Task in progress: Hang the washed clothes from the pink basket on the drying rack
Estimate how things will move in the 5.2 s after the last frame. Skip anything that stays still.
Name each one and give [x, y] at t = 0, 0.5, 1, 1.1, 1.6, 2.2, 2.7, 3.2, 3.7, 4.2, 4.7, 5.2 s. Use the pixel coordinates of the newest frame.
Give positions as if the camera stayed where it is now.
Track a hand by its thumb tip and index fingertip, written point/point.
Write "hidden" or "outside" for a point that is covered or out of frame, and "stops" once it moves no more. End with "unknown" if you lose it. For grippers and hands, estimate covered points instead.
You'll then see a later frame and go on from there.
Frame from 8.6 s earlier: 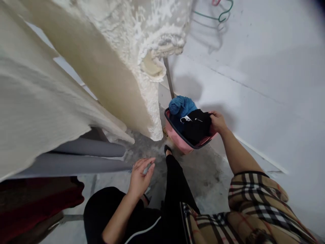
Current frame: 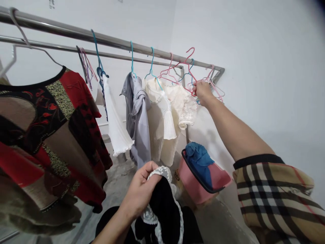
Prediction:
black top with white lace collar: [164, 207] [161, 210] [168, 217] [168, 218] [172, 205] [195, 220] [181, 212] [175, 209] [180, 210] [181, 215] [190, 212] [184, 218]
coral red hanger: [183, 70] [252, 134] outside outside [212, 224] [232, 216] [204, 182] [190, 174] [184, 173] [185, 179] [182, 177] [193, 186]
left hand: [167, 170]/[158, 178] [159, 168]/[153, 171] [165, 175]/[161, 179] [167, 177]/[163, 180] [204, 230]/[205, 226] [198, 207]/[197, 194] [176, 186]/[177, 181] [163, 187]/[166, 179] [159, 179]/[159, 174] [160, 188]/[160, 183] [155, 184]/[155, 178] [164, 188]/[166, 184]
right hand: [196, 80]/[193, 85] [241, 188]/[236, 187] outside outside [196, 215]/[198, 222] [209, 209]/[213, 219] [221, 205]/[223, 203] [204, 195]/[202, 198] [224, 197]/[219, 199] [219, 197]/[215, 199] [234, 202]/[230, 188] [221, 202]/[213, 203]

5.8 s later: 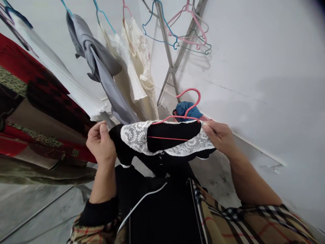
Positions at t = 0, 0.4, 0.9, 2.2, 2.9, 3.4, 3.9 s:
black top with white lace collar: [162, 148] [165, 151] [169, 156] [165, 164] [164, 161] [169, 157] [199, 131]
coral red hanger: [180, 120] [167, 130] [164, 138] [173, 147] [173, 143] [164, 132] [197, 84]
left hand: [108, 126]/[106, 121] [158, 136]/[154, 123] [164, 144]/[165, 144] [164, 148]/[163, 148] [162, 146]/[162, 145] [154, 131]/[154, 129] [154, 131]/[154, 122]
right hand: [202, 128]/[199, 133] [189, 133]/[183, 133] [185, 134]/[178, 136] [175, 154]/[181, 153] [183, 142]/[177, 139] [201, 147]/[196, 146] [230, 104]/[229, 104]

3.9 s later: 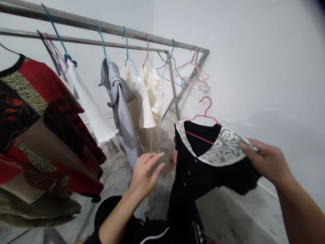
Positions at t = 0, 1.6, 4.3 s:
black top with white lace collar: [206, 166] [177, 92] [177, 92]
coral red hanger: [204, 121] [160, 55] [160, 55]
blue garment: [191, 143] [191, 143] [194, 161]
blue hanger: [171, 66] [174, 51] [184, 164]
left hand: [162, 164]/[163, 154] [154, 161]/[156, 154] [177, 166]/[180, 165]
right hand: [238, 144]/[236, 143] [190, 64]/[185, 74] [191, 154]/[190, 155]

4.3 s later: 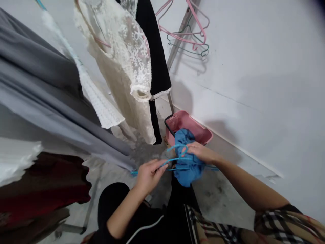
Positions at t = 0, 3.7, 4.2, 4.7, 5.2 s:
blue garment: [187, 159] hidden [170, 212] [163, 206] [188, 213]
blue hanger: [175, 161] hidden [228, 186] [192, 208] [245, 192]

